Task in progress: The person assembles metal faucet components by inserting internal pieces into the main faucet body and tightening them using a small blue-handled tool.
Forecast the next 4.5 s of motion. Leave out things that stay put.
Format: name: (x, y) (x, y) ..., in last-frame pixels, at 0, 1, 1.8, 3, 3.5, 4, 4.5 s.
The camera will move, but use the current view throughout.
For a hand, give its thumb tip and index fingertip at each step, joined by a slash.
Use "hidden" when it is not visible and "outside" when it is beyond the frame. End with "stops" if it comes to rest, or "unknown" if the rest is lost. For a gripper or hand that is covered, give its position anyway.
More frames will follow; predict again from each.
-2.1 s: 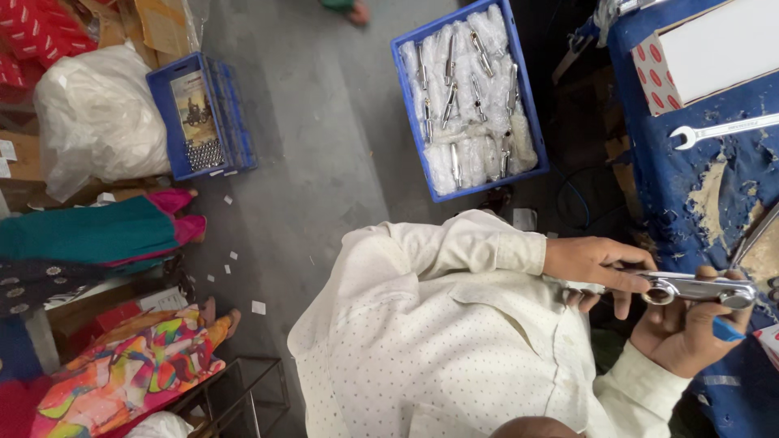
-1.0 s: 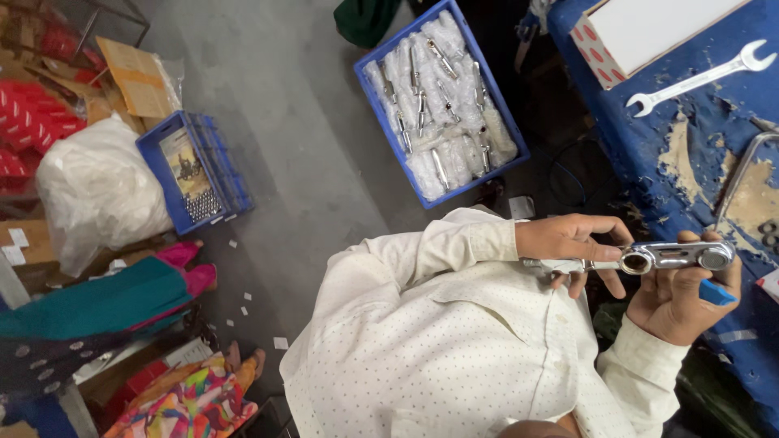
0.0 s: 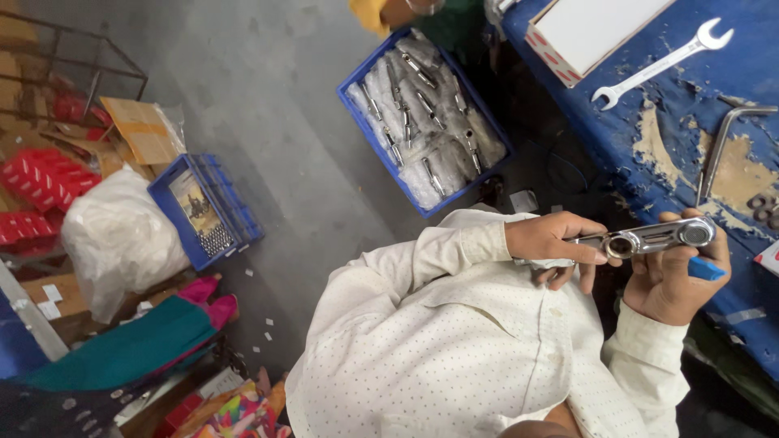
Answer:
chrome faucet body: (621, 245) (625, 242) (635, 265) (616, 261) (607, 244) (631, 261) (640, 274)
small blue-handled tool: (705, 266) (707, 265) (724, 292) (732, 300) (697, 312) (717, 309) (705, 297)
left hand: (600, 258)/(610, 263) (600, 272)/(618, 267) (617, 280)/(628, 287) (590, 280)/(615, 275) (607, 267)/(631, 258) (610, 279)/(634, 280) (621, 290)/(647, 286)
right hand: (686, 255)/(680, 225) (691, 251)/(682, 220) (716, 281)/(701, 246) (726, 263)/(716, 258) (700, 274)/(708, 259) (711, 287)/(720, 253) (703, 286)/(691, 252)

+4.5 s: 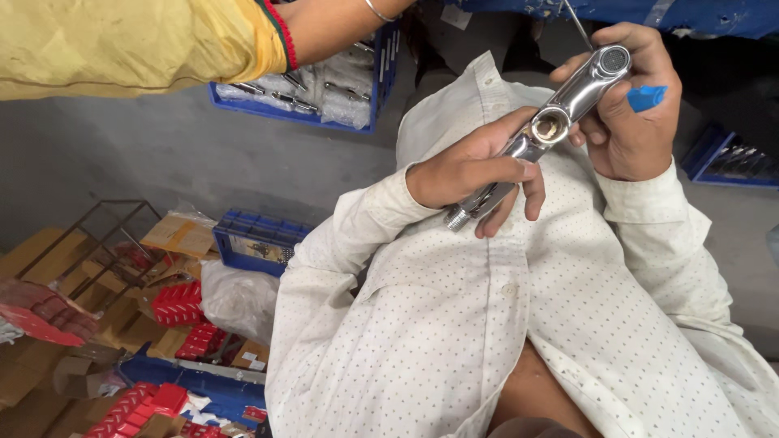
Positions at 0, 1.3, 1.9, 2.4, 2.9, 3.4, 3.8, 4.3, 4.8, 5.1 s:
chrome faucet body: (549, 127) (517, 108) (517, 110) (514, 106) (519, 105) (517, 97) (508, 90) stops
small blue-handled tool: (643, 96) (670, 186) (697, 174) (645, 182) (616, 196) (615, 191) (644, 193) (602, 187) (608, 184) (616, 186)
left hand: (528, 170)/(570, 130) (499, 150)/(544, 98) (500, 153)/(543, 101) (505, 151)/(524, 84) (508, 151)/(518, 75) (505, 145)/(513, 69) (501, 137)/(502, 61) (493, 138)/(497, 60) stops
right hand: (624, 92)/(601, 47) (617, 133)/(610, 119) (619, 127)/(598, 111) (596, 140)/(596, 125) (600, 143)/(598, 134) (589, 158)/(586, 137) (600, 146)/(598, 132) (572, 140)/(579, 128) (572, 138)/(579, 130) (571, 147)/(576, 134)

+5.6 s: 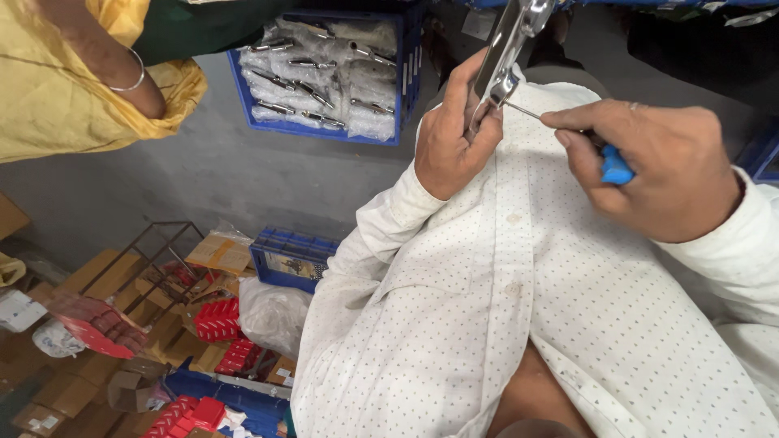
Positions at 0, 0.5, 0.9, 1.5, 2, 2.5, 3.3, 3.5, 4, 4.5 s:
chrome faucet body: (495, 78) (492, 78) (489, 78) (490, 71) (496, 70) (510, 73) (513, 37) (528, 43) (496, 44) (468, 37)
small blue-handled tool: (613, 165) (610, 164) (603, 166) (592, 171) (599, 155) (626, 123) (647, 53) (686, 37) (637, 71) (681, 13)
left hand: (492, 108)/(483, 47) (489, 108)/(482, 51) (489, 109)/(479, 52) (491, 103)/(480, 45) (492, 105)/(483, 46) (505, 112)/(494, 57) (510, 84)/(497, 18) (522, 84)/(507, 20) (496, 71)/(482, 48) (490, 64)/(501, 35)
right hand: (563, 134)/(560, 119) (562, 128)/(562, 114) (560, 129)/(560, 113) (558, 129)/(558, 113) (561, 121)/(552, 102) (565, 106)/(557, 98) (568, 68)/(562, 62) (601, 54)/(594, 42) (569, 85)/(548, 86) outside

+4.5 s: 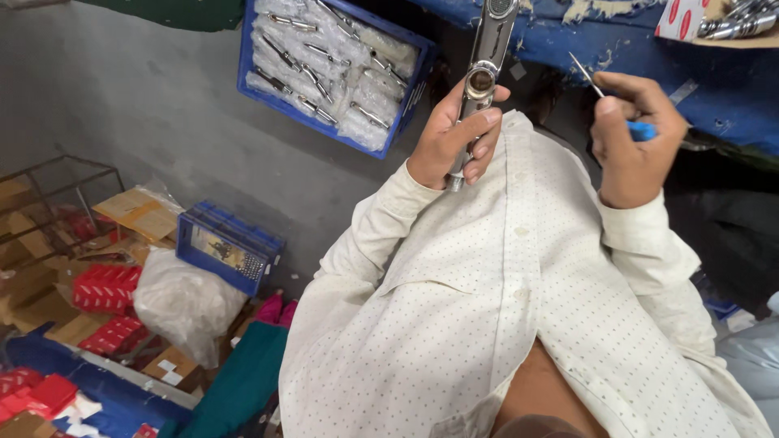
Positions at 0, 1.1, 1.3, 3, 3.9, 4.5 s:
chrome faucet body: (480, 85) (505, 107) (512, 103) (502, 63) (544, 55) (546, 60)
small blue-handled tool: (638, 129) (558, 147) (525, 155) outside stops
left hand: (492, 116)/(506, 94) (509, 139)/(524, 117) (513, 133)/(519, 110) (514, 93)/(519, 76) (546, 99)/(555, 69) (547, 95)/(542, 53)
right hand: (603, 100)/(598, 88) (571, 129)/(556, 107) (548, 135)/(546, 129) outside (597, 87)/(593, 64) (585, 70)/(592, 60)

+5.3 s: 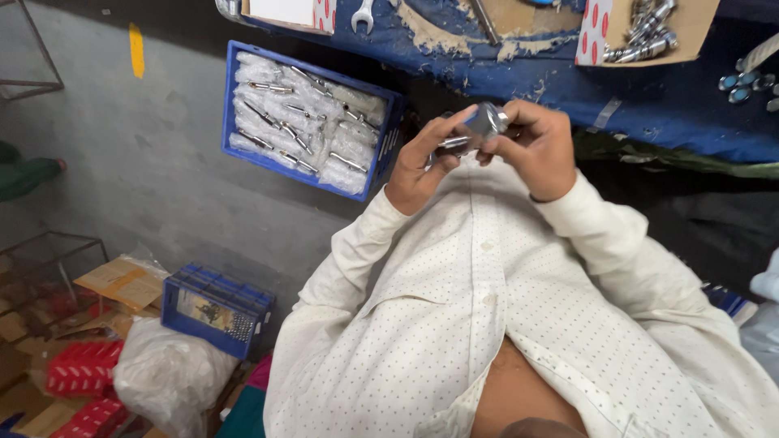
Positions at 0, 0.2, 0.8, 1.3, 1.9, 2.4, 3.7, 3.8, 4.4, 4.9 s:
chrome faucet body: (472, 129) (455, 132) (451, 120) (415, 122) (443, 132) (457, 114) (475, 97) (467, 63) (498, 5) outside
large L-shaped steel hex key: (481, 17) (481, 17) (481, 17) (507, 8) (514, 116) (492, 160) (609, 57) (583, 72) (510, 105) (555, 9)
chrome threaded fitting: (493, 136) (474, 131) (469, 127) (423, 120) (458, 132) hidden (491, 99) (491, 91) (494, 37) outside
left hand: (460, 160)/(461, 112) (451, 157)/(462, 113) (444, 145)/(449, 111) (404, 127)/(444, 110) (450, 124)/(455, 158) (456, 118)/(428, 106) (491, 101)/(470, 139) (487, 82)/(475, 114) (506, 35)/outside outside/(489, 7)
right hand: (482, 140)/(489, 129) (475, 135)/(481, 119) (472, 107)/(465, 117) outside (475, 140)/(498, 127) (475, 115)/(466, 129) (525, 93)/(536, 96) (522, 79)/(530, 78) (527, 22)/(513, 56) outside/(528, 10)

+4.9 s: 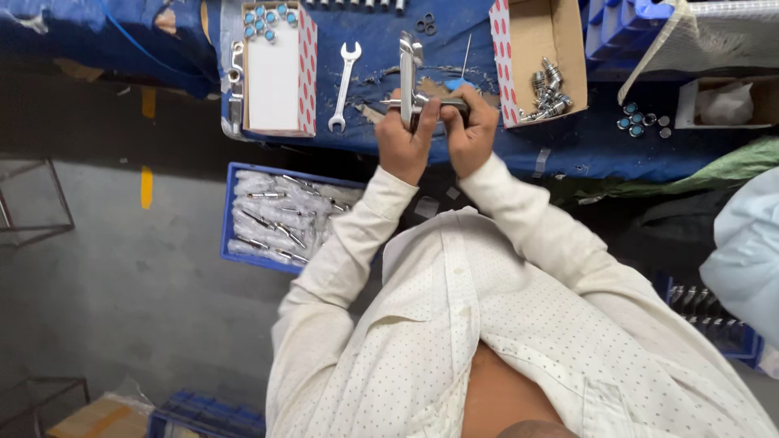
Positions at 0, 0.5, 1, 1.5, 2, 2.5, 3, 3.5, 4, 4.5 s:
chrome faucet body: (408, 95) (404, 128) (365, 134) (391, 173) (400, 175) (401, 176) (415, 168) (436, 140) (420, 146) (384, 123)
large L-shaped steel hex key: (460, 109) (437, 183) (516, 152) (504, 193) (445, 183) (453, 178) (474, 155) (453, 182) (481, 157) (485, 112)
chrome threaded fitting: (421, 102) (394, 117) (370, 131) (395, 168) (407, 172) (408, 173) (424, 168) (427, 164) (430, 160) (394, 135)
left hand: (441, 103)/(420, 115) (434, 135)/(409, 122) (379, 133)/(395, 146) (372, 167)/(404, 193) (383, 165)/(406, 196) (396, 170)/(407, 201) (420, 176)/(423, 203) (417, 144)/(410, 136) (421, 183)/(416, 169) (431, 166)/(428, 156)
right hand: (443, 106)/(446, 113) (440, 137)/(441, 153) (533, 117)/(514, 131) (473, 189)/(479, 198) (442, 190)/(452, 188) (431, 186)/(450, 177) (433, 183)/(456, 168) (436, 163)/(439, 165) (476, 187)/(477, 171) (467, 109)/(494, 101)

